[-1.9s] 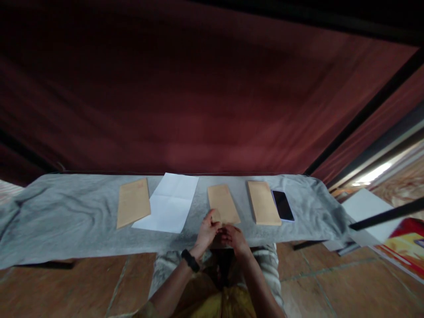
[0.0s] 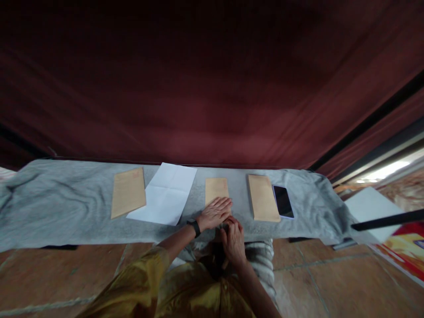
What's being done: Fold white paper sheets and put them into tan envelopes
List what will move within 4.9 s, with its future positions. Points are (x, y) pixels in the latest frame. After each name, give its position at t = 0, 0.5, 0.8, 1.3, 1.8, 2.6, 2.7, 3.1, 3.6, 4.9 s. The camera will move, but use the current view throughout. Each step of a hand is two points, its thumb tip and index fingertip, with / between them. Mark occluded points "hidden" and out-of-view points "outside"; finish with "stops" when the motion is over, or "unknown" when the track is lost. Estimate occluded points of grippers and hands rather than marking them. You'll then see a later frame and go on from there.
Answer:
left hand: (228, 215)/(233, 205) (223, 234)/(230, 222) (220, 230)/(225, 225) (214, 228)/(220, 225) (220, 213)/(222, 202) (227, 201)/(230, 191) (227, 204)/(230, 194) (226, 214)/(229, 203) (222, 237)/(226, 220) (210, 238)/(211, 222)
right hand: (224, 230)/(224, 222) (230, 224)/(227, 213) (220, 209)/(216, 201) (221, 201)/(221, 191) (221, 223)/(219, 209) (222, 234)/(217, 220) (223, 234)/(218, 221) (225, 234)/(220, 225) (228, 239)/(222, 227) (221, 239)/(220, 223)

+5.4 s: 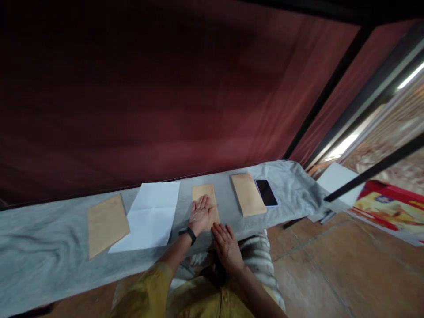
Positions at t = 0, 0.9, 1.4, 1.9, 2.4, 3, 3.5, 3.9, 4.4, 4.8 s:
tan envelope: (205, 208) (206, 208) (205, 208) (205, 207) (205, 208) (210, 206) (245, 190) (248, 193) stops
white paper sheet: (150, 216) (150, 216) (150, 216) (150, 216) (150, 216) (150, 216) (150, 216) (149, 215) (158, 216) (196, 208)
left hand: (212, 209)/(210, 198) (215, 223)/(217, 211) (215, 246)/(215, 225) (216, 249)/(214, 229) (205, 240)/(205, 228) (207, 238)/(211, 233) (186, 236)/(191, 229) (168, 239)/(169, 229) (179, 236)/(183, 227) (218, 238)/(218, 234)
right hand: (216, 241)/(211, 229) (217, 244)/(212, 231) (219, 240)/(212, 229) (207, 225)/(205, 216) (214, 226)/(213, 214) (216, 226)/(215, 232) (248, 203)/(251, 208) (255, 205)/(255, 211) (246, 213)/(244, 218) (215, 217)/(217, 220)

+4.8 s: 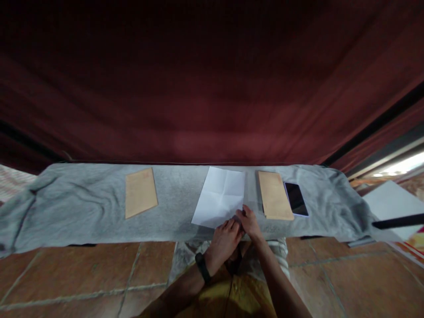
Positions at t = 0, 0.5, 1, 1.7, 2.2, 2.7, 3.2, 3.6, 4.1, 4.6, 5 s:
white paper sheet: (220, 197) (223, 200) (223, 198) (223, 199) (221, 200) (221, 206) (220, 168) (220, 197) stops
left hand: (238, 232)/(238, 228) (222, 213)/(218, 200) (214, 206)/(211, 194) (230, 189)/(233, 180) (206, 184)/(203, 177) (212, 195)/(209, 197) (201, 175)/(199, 174) (199, 209)/(201, 209) (200, 207)/(197, 213) (214, 205)/(217, 193) (215, 204)/(217, 193)
right hand: (237, 211)/(238, 213) (244, 210)/(245, 203) (231, 209)/(235, 197) (232, 191)/(232, 182) (239, 190)/(242, 182) (243, 200)/(241, 202) (251, 178)/(250, 179) (243, 208)/(241, 208) (241, 208)/(240, 211) (236, 204)/(238, 196) (218, 197)/(217, 189)

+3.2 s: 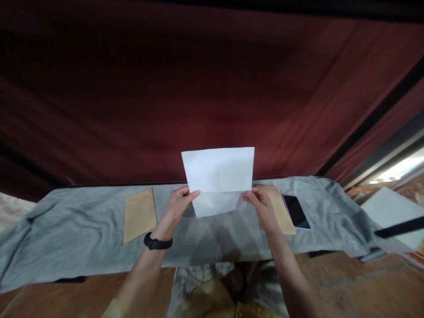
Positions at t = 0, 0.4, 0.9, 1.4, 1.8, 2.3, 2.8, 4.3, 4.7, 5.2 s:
white paper sheet: (219, 184) (221, 213) (220, 215) (220, 216) (220, 217) (219, 217) (220, 216) (219, 215) (230, 203) (221, 217)
left hand: (201, 192)/(200, 192) (201, 227)/(202, 227) (201, 225)/(199, 232) (216, 223)/(217, 210) (217, 221)/(217, 209) (205, 215)/(199, 205) (223, 214)/(219, 203) unknown
right hand: (249, 192)/(248, 193) (244, 224)/(242, 224) (243, 224)/(242, 227) (237, 220)/(239, 211) (219, 214)/(218, 205) (232, 214)/(236, 203) (232, 214)/(236, 203) (233, 222)/(235, 210) (234, 214)/(230, 203) (244, 224)/(245, 216)

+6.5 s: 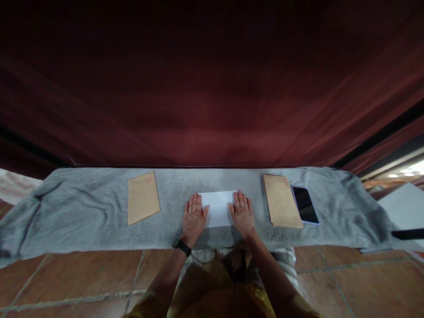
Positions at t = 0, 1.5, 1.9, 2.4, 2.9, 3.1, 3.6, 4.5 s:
white paper sheet: (219, 208) (222, 208) (220, 209) (218, 220) (221, 209) (220, 213) (220, 215) (219, 203)
left hand: (206, 208)/(200, 196) (216, 218)/(216, 204) (211, 203)/(211, 195) (206, 205)/(206, 205) (211, 218)/(207, 217) (208, 212)/(207, 209) (235, 217)/(239, 208) (205, 213)/(200, 200)
right hand: (230, 206)/(235, 194) (228, 227)/(235, 212) (232, 230)/(240, 214) (239, 230)/(240, 215) (239, 231)/(228, 217) (238, 235)/(226, 224) (234, 241)/(224, 232) (235, 213)/(236, 212)

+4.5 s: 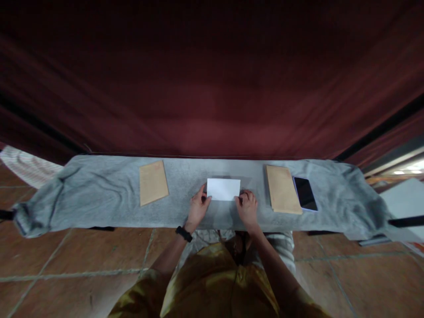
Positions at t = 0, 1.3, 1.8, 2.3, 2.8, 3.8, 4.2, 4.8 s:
left hand: (210, 198)/(206, 186) (214, 191)/(213, 182) (214, 191)/(208, 183) (209, 187)/(211, 191) (210, 193)/(211, 195) (227, 198)/(224, 186) (223, 199)/(216, 187) (241, 196)/(242, 185)
right hand: (238, 198)/(239, 198) (232, 193)/(234, 183) (233, 194)/(234, 185) (240, 189)/(238, 190) (236, 189)/(238, 188) (232, 201)/(233, 189) (238, 206)/(238, 195) (241, 215)/(236, 204)

